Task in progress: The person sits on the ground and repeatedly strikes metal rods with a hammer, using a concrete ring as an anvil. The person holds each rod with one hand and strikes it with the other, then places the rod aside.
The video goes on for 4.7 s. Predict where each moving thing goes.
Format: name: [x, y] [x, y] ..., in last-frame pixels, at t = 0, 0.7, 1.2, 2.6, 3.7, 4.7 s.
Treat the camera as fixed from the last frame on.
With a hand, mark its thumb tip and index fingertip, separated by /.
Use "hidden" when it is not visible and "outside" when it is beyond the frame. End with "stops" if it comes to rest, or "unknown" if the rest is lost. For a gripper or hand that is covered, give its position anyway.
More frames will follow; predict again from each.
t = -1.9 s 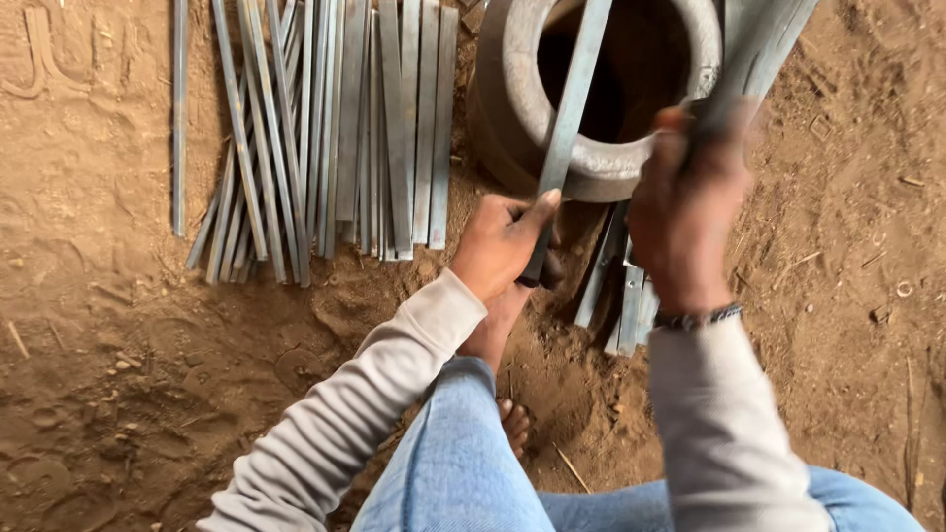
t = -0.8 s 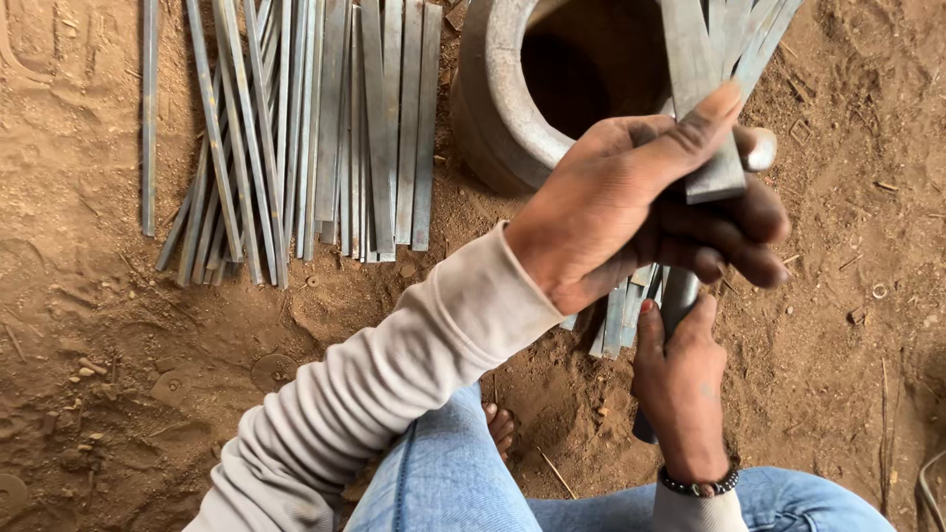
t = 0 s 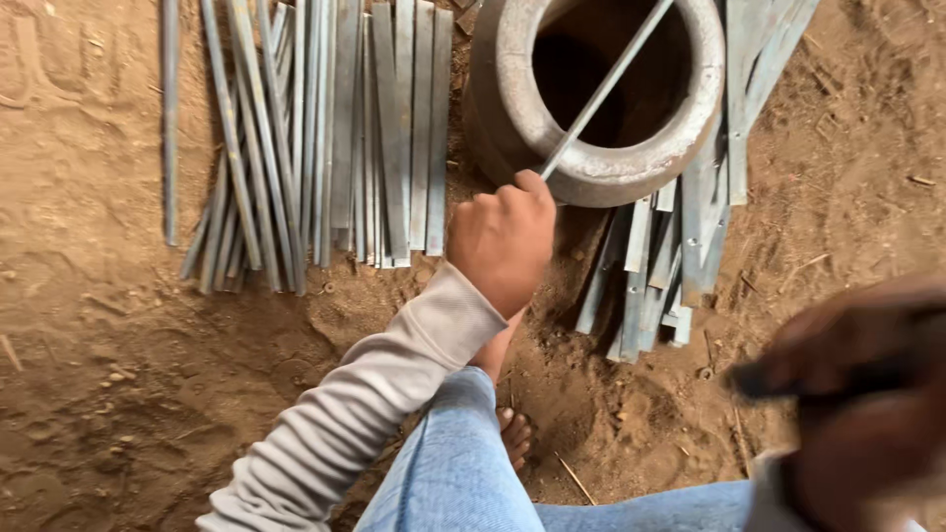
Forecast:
metal-handled hammer: [902, 366] [709, 77] [612, 369] [577, 387] [608, 356] [726, 86]
flat steel strip: [603, 92] [585, 102] [658, 100] [592, 91] [596, 87] [562, 108]
left hand: [531, 200]/[520, 208] [524, 219]/[515, 200] [639, 154]/[682, 216] [600, 173]/[591, 194] [603, 179]/[586, 173] [514, 193]/[503, 232]
right hand: [816, 297]/[793, 309] [713, 140]/[719, 164] [580, 409]/[582, 429] [561, 402]/[565, 416] [585, 385]/[585, 409] [686, 142]/[685, 148]

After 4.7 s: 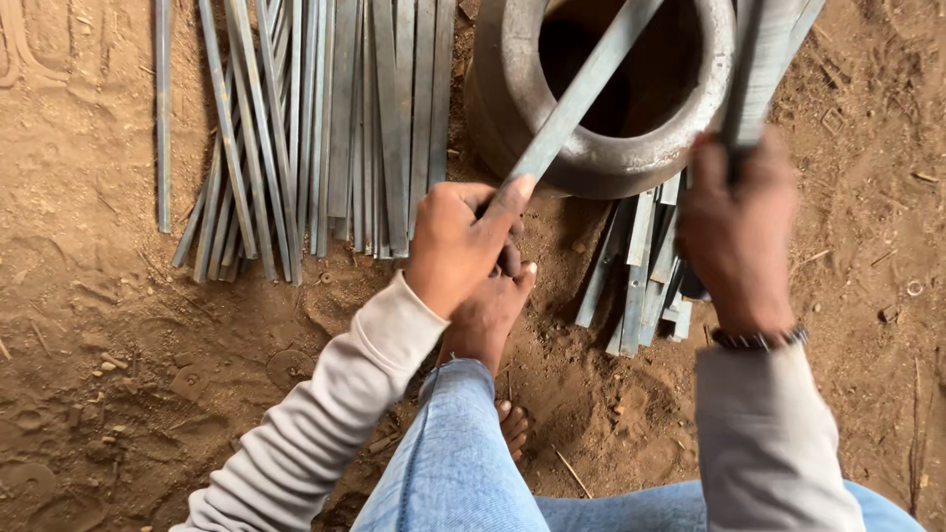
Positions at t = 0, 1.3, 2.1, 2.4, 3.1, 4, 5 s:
metal-handled hammer: [754, 81] [781, 134] [666, 354] [577, 391] [593, 384] [569, 382] outside
flat steel strip: [576, 100] [579, 94] [656, 110] [616, 92] [719, 123] [781, 54] [623, 75]
left hand: [523, 189]/[510, 229] [550, 186]/[553, 226] [631, 141]/[650, 236] [624, 148]/[614, 203] [590, 163]/[544, 117] [773, 134]/[756, 212] [571, 195]/[569, 247]
right hand: [708, 141]/[706, 146] [728, 232]/[724, 235] [625, 398]/[621, 422] [570, 403]/[563, 412] [581, 394]/[581, 402] [557, 411]/[562, 417] [805, 190]/[800, 186]

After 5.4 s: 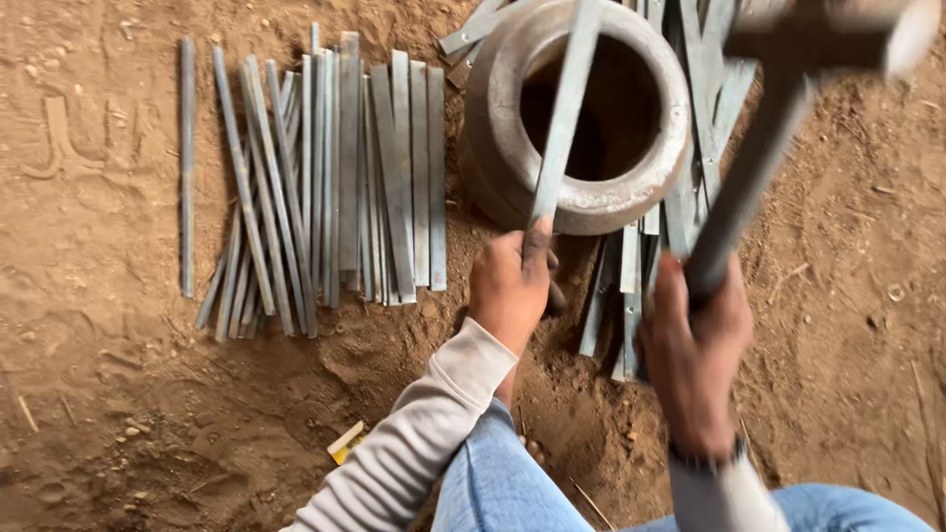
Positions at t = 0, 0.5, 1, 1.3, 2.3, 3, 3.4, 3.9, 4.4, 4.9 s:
metal-handled hammer: [746, 177] [657, 266] [647, 306] [647, 305] [808, 198] [641, 136] [665, 257] [637, 318] [803, 255] [776, 134]
flat steel strip: [563, 126] [581, 122] [606, 105] [594, 96] [533, 137] [542, 141] [572, 139] [599, 107] [561, 119] [576, 118]
left hand: [544, 229]/[549, 268] [578, 170]/[624, 234] [605, 150]/[677, 191] [598, 140]/[653, 194] [498, 202]/[543, 253] [536, 226]/[540, 267] [569, 218]/[613, 257] [598, 142]/[652, 220] [544, 237]/[539, 258] [536, 239]/[522, 224]
right hand: [665, 268]/[675, 270] [617, 340]/[639, 348] [621, 337]/[639, 346] [620, 337]/[636, 351] [696, 263]/[683, 257] [612, 212]/[621, 211] [620, 326]/[642, 326] [607, 326]/[623, 328] [720, 341]/[696, 345] [697, 232]/[690, 245]

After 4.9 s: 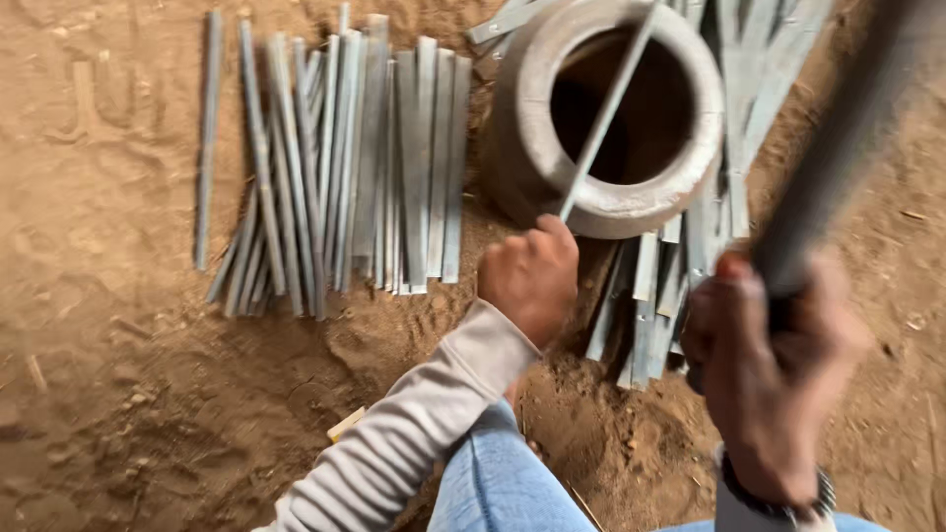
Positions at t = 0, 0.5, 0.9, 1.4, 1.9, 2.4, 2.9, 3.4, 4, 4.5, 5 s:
metal-handled hammer: [828, 155] [820, 239] [685, 254] [655, 313] [651, 310] [747, 186] [674, 157] [604, 390] [595, 388] [725, 143] [645, 370]
flat steel strip: [606, 118] [576, 132] [649, 150] [702, 121] [691, 114] [602, 117] [594, 152] [633, 138] [633, 125] [584, 148] [606, 162]
left hand: [553, 240]/[539, 223] [543, 283]/[530, 288] [634, 253]/[685, 303] [710, 183]/[710, 287] [682, 193]/[694, 289] [573, 198]/[575, 240] [566, 247]/[562, 290] [611, 182]/[630, 272] [606, 180]/[633, 249] [557, 254]/[556, 286] [579, 243]/[599, 290]
right hand: [731, 250]/[721, 263] [728, 322]/[722, 325] [627, 351]/[640, 337] [633, 360]/[631, 358] [634, 354]/[640, 351] [677, 273]/[677, 264] [651, 235]/[675, 250] [580, 426]/[585, 453] [578, 419]/[577, 438] [672, 206]/[674, 215] [613, 415]/[610, 431]

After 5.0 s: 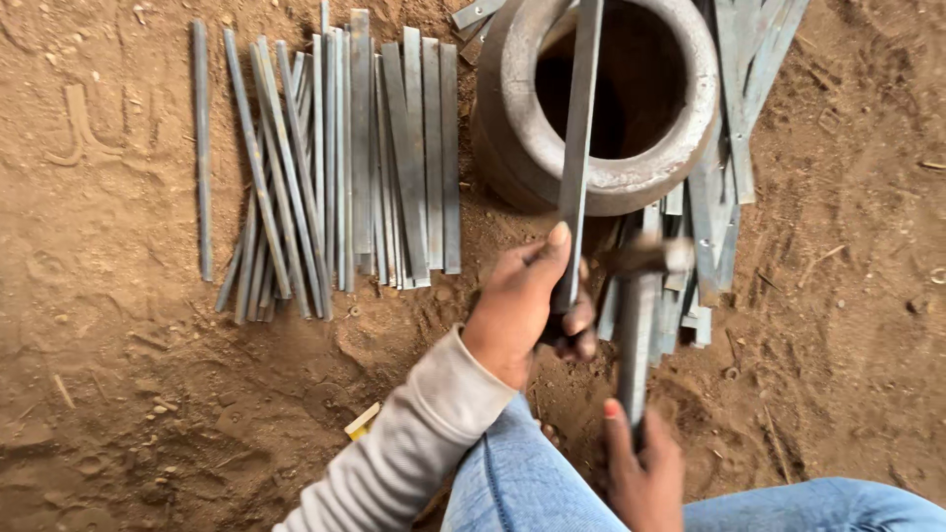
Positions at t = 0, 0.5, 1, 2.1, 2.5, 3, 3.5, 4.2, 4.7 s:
metal-handled hammer: [636, 355] [591, 387] [591, 392] [601, 380] [596, 381] [597, 381] [599, 381] [598, 381] [882, 358]
flat steel strip: [578, 148] [636, 87] [666, 76] hidden hidden hidden hidden hidden hidden
flat steel strip: [405, 163] [405, 163] [405, 163] [405, 163] [415, 164] [617, 135] [762, 86] [730, 86] [599, 102]
left hand: [555, 232]/[578, 278] [618, 112]/[689, 197] [672, 114]/[703, 232] [428, 258]/[395, 251] [427, 246]/[439, 252] [548, 236]/[572, 255] [720, 122]/[780, 152] [717, 123]/[749, 203] [530, 195]/[521, 203]
right hand: [605, 402]/[603, 418] [576, 400]/[578, 410] [576, 400]/[572, 406] [583, 394]/[587, 406] [581, 396]/[589, 409] [583, 397]/[591, 408] [582, 399]/[588, 408] [582, 397]/[585, 408] [886, 378]/[794, 391]

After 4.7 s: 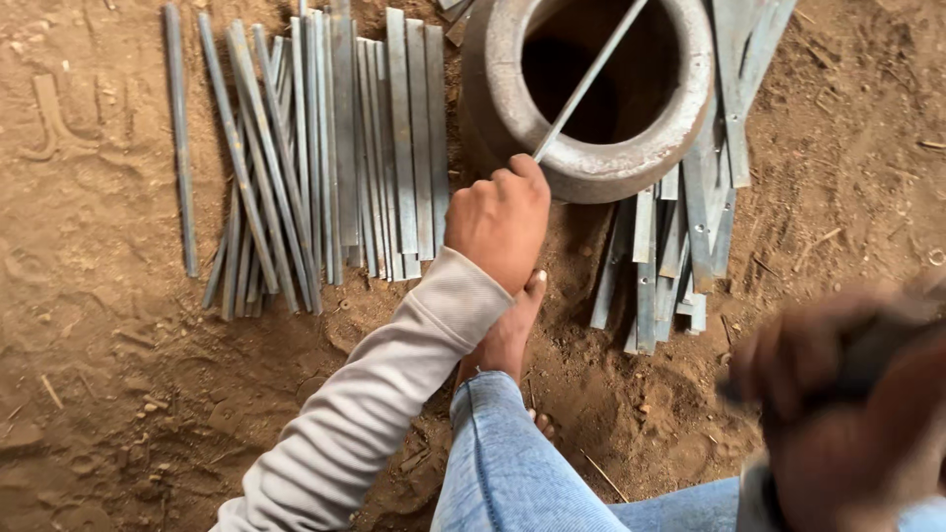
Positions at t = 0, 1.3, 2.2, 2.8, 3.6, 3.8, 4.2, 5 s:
metal-handled hammer: [887, 347] [624, 373] [629, 368] [653, 146] [604, 372] [723, 317] [652, 140] [714, 83]
flat steel strip: [588, 81] [576, 142] [651, 90] [579, 80] [669, 59] [582, 102] [584, 100] [585, 117]
left hand: [526, 184]/[517, 192] [563, 263]/[604, 292] [641, 168]/[664, 252] [563, 156]/[564, 208] [655, 101]/[685, 221] [574, 177]/[581, 219] [577, 165]/[570, 206] [581, 203]/[588, 250]
right hand: [891, 368]/[795, 382] [601, 404]/[610, 432] [604, 405]/[608, 421] [656, 237]/[651, 237] [586, 394]/[586, 412] [663, 392]/[656, 401] [638, 239]/[658, 249] [668, 163]/[686, 173]

